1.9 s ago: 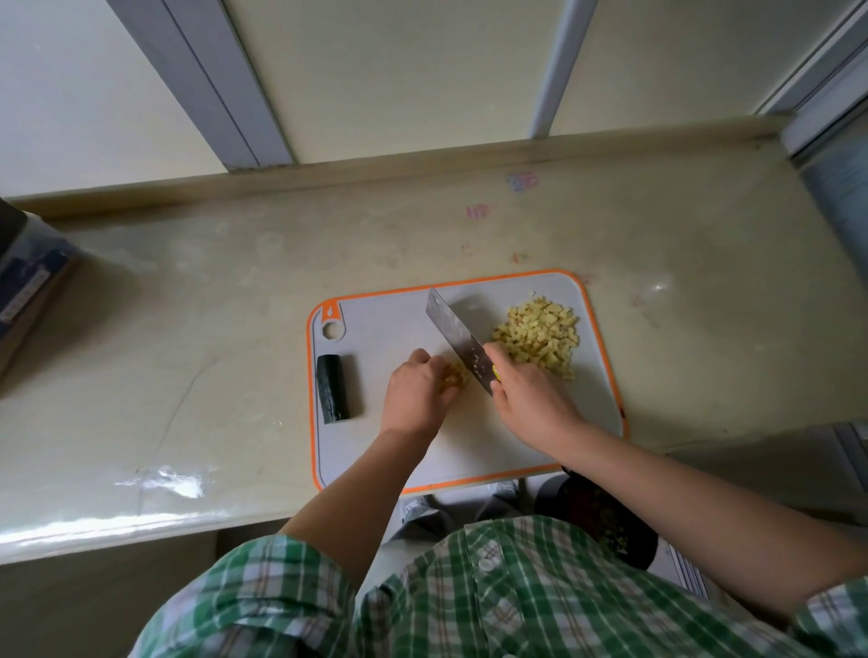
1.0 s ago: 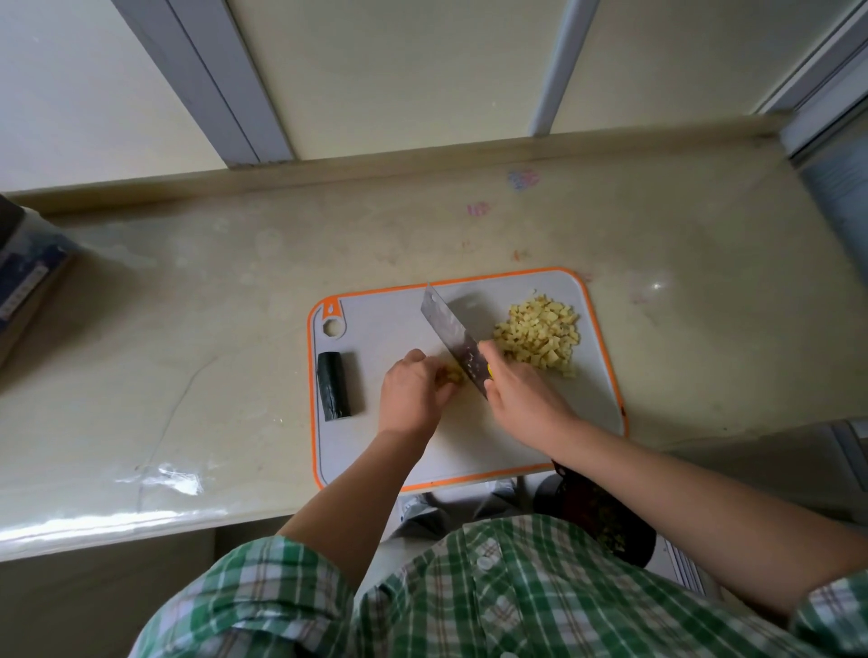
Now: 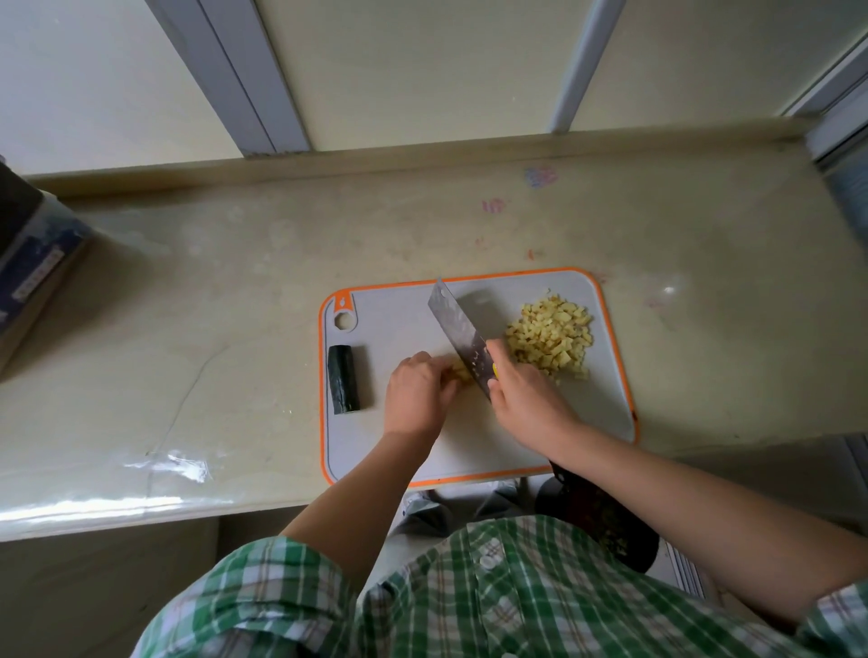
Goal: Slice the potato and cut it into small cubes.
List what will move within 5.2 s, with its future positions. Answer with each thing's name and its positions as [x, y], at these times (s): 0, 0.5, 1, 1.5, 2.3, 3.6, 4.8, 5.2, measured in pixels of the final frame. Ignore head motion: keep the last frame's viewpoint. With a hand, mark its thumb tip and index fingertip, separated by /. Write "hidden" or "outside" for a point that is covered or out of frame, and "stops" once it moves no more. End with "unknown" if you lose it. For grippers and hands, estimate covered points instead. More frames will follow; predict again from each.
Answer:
steel cleaver with black handle: [469, 346] [464, 352] [468, 346] [460, 354] [458, 354] [450, 356] [560, 317] [616, 326]
left hand: [455, 378]/[452, 370] [448, 376]/[453, 375] [449, 377]/[450, 372] [444, 381]/[453, 380] [444, 381]/[451, 380] [418, 367]/[413, 377] [414, 372]/[417, 345] [545, 381]/[541, 383]
right hand: [491, 377]/[484, 345] [490, 388]/[481, 357] [489, 377]/[486, 349] [489, 393]/[480, 360] [484, 388]/[478, 357] [467, 384]/[463, 359] [560, 337]/[566, 314] [612, 343]/[616, 323]

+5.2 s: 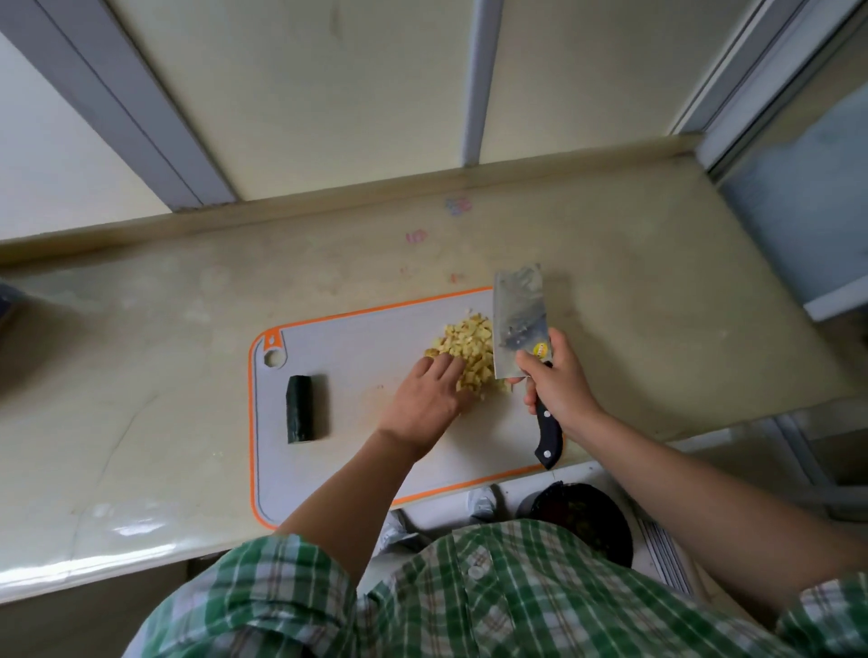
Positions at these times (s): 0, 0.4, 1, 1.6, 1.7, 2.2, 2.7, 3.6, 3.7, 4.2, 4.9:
steel cleaver with black handle: [523, 338] [528, 334] [436, 391] [413, 381] [405, 382] [394, 374] [386, 376] [382, 373] [381, 374] [374, 378] [374, 380]
small pale potato slice: hidden hidden [382, 378] [383, 391] [383, 392] [381, 394] [381, 393] [375, 395] [376, 395] [377, 398] hidden
left hand: [460, 396]/[463, 399] [476, 383]/[475, 379] [379, 380]/[372, 379] [377, 399]/[369, 393] [375, 398]/[370, 396] [380, 393]/[372, 390] [374, 396]/[373, 392] [370, 398]/[367, 394] [368, 399]/[365, 397] stops
right hand: [521, 354]/[524, 335] [527, 349]/[532, 330] [454, 412]/[447, 385] [436, 401]/[430, 376] [429, 403]/[422, 377] [418, 400]/[409, 373] [413, 404]/[405, 381] [404, 400]/[399, 374] [405, 400]/[400, 374] [402, 410]/[394, 384] [397, 408]/[394, 379]

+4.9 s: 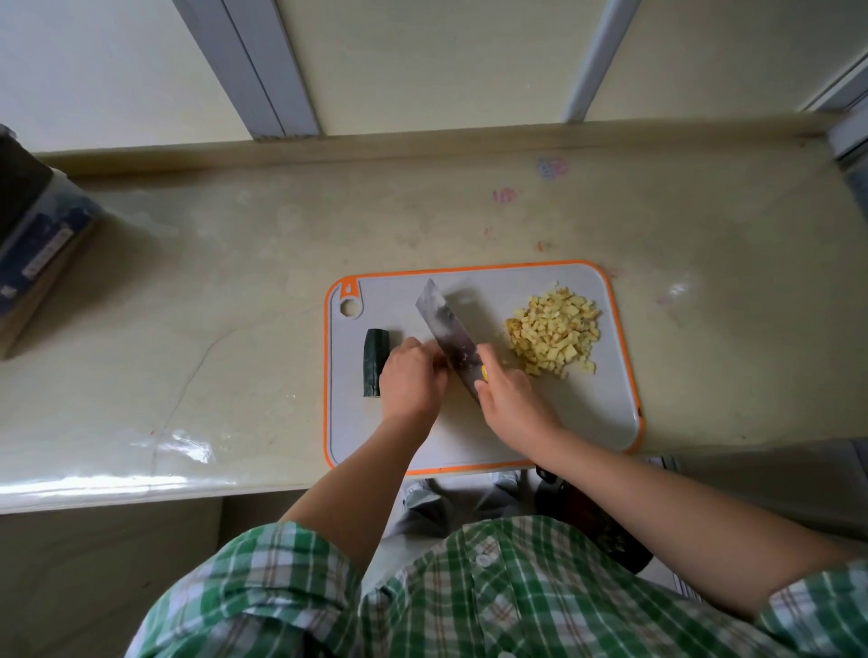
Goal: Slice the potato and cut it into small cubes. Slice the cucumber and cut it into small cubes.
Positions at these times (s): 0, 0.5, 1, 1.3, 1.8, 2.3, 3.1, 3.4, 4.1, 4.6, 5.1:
steel cleaver with black handle: [456, 345] [462, 359] [497, 351] [509, 326] [502, 334] [504, 350] [526, 307] [522, 326] [504, 339] [510, 335] [485, 327]
dark green cucumber piece: [376, 362] [375, 350] [395, 347] [394, 365] [394, 365] [394, 365] [394, 365] [394, 365] [394, 346] [406, 355] [433, 336]
left hand: [438, 362]/[442, 362] [393, 366]/[376, 330] [395, 367]/[388, 326] [483, 321]/[478, 329] [484, 341]/[507, 345] [481, 334]/[502, 348] [475, 331]/[479, 308] [459, 340]/[486, 316] [401, 348]/[373, 323] [410, 354]/[392, 345] [430, 352]/[425, 323]
right hand: [478, 376]/[476, 346] [486, 385]/[483, 359] [516, 377]/[515, 346] [535, 372]/[525, 337] [542, 372]/[509, 338] [529, 336]/[521, 305] [553, 323]/[564, 342] [551, 330]/[569, 350] [531, 359]/[539, 369] [531, 361]/[540, 373] [513, 357]/[514, 369]

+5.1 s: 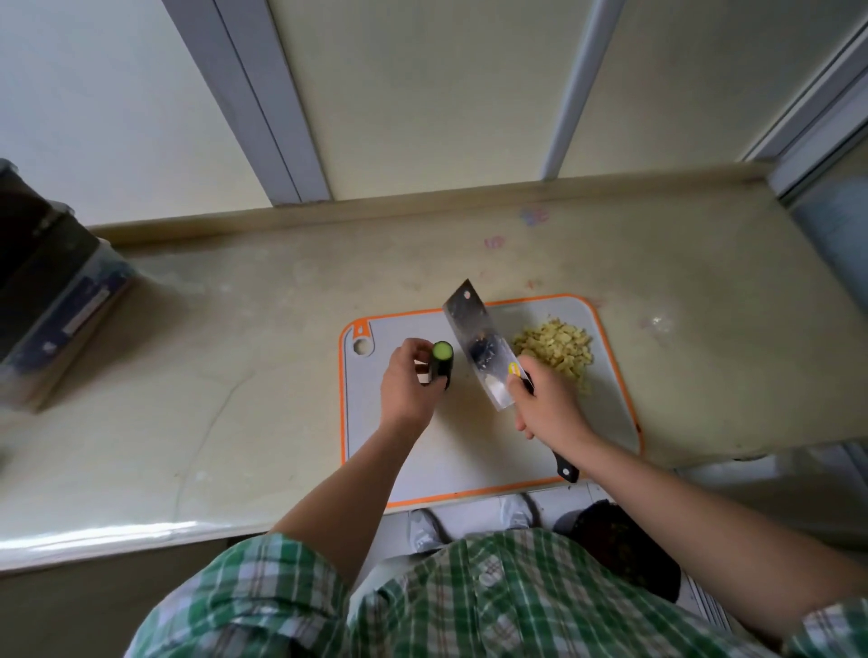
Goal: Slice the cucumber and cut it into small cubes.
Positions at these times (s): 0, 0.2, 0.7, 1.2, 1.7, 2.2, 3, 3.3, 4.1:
steel cleaver with black handle: [488, 353] [470, 367] [470, 360] [490, 339] [496, 342] [479, 313] [459, 335] [456, 343] [450, 352]
left hand: [440, 380]/[433, 354] [442, 377]/[432, 356] [440, 357]/[438, 361] [483, 328]/[490, 352] [482, 345]/[494, 349] [474, 317]/[484, 329] [436, 359]/[434, 357] stops
right hand: [515, 379]/[518, 389] [500, 387]/[502, 396] [492, 377]/[496, 383] [517, 382]/[506, 354] [555, 366]/[534, 338] [510, 376]/[500, 331] [490, 358]/[497, 368] [486, 364]/[493, 376] [476, 373]/[483, 384]

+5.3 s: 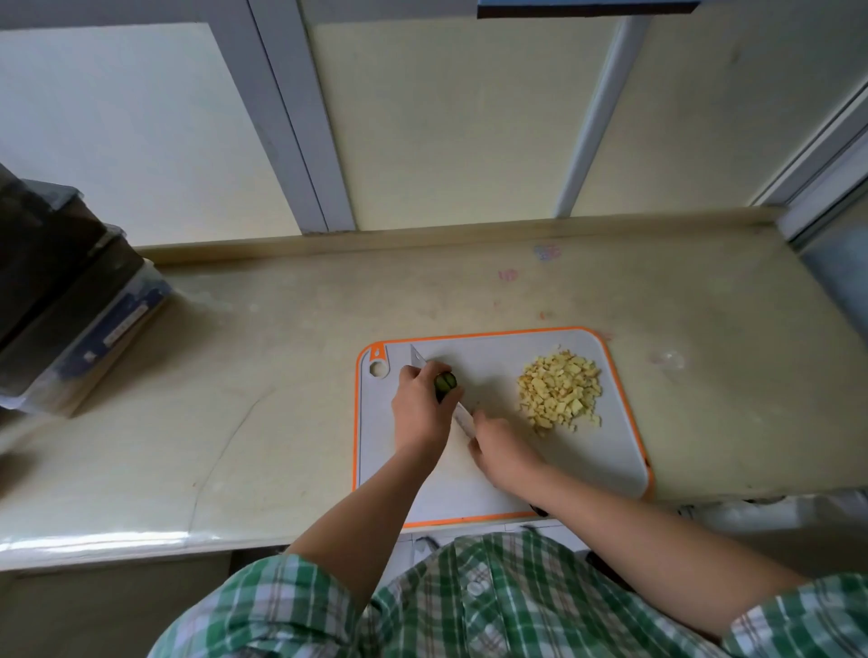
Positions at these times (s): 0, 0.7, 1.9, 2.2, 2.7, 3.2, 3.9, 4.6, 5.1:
steel cleaver with black handle: [457, 408] [467, 386] [507, 368] [543, 358] [549, 350] [513, 378] [503, 381] [502, 392] [487, 393]
dark green cucumber piece: [445, 387] [491, 365] [491, 365] [491, 365] [510, 354] [496, 389] [488, 401] stops
left hand: [458, 386]/[449, 368] [385, 408]/[376, 390] [448, 333]/[442, 324] [463, 368]/[462, 359] [482, 370]/[488, 357] [484, 401]/[468, 373] [474, 398]/[455, 392] stops
right hand: [475, 432]/[475, 416] [492, 412]/[492, 415] [533, 390]/[538, 397] [562, 384]/[565, 388] [566, 377]/[568, 385] [535, 410]/[536, 417] [526, 395]/[536, 399] [527, 403]/[541, 418] [508, 420]/[518, 424]

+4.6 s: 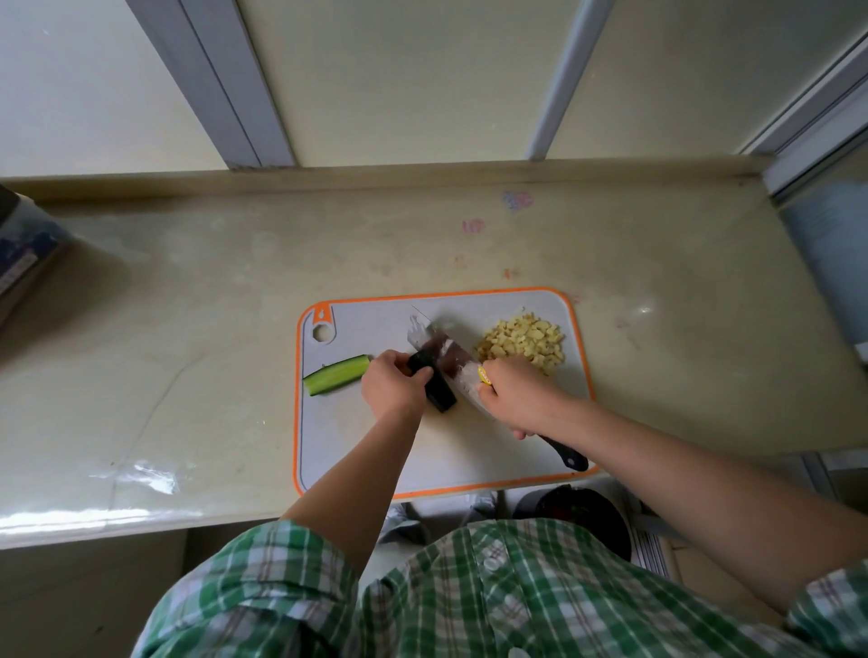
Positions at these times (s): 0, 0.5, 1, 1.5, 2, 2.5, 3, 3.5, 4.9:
steel cleaver with black handle: [456, 365] [442, 363] [455, 354] [450, 366] [435, 366] [451, 355] [451, 360] [452, 366] [457, 366]
right hand: [483, 376]/[497, 394] [463, 393]/[474, 396] [483, 368]/[484, 360] [478, 377]/[476, 372] [466, 399]/[463, 381] [475, 378]/[480, 377] [479, 384]/[483, 381] [480, 390]/[485, 390] [484, 376]/[492, 380]

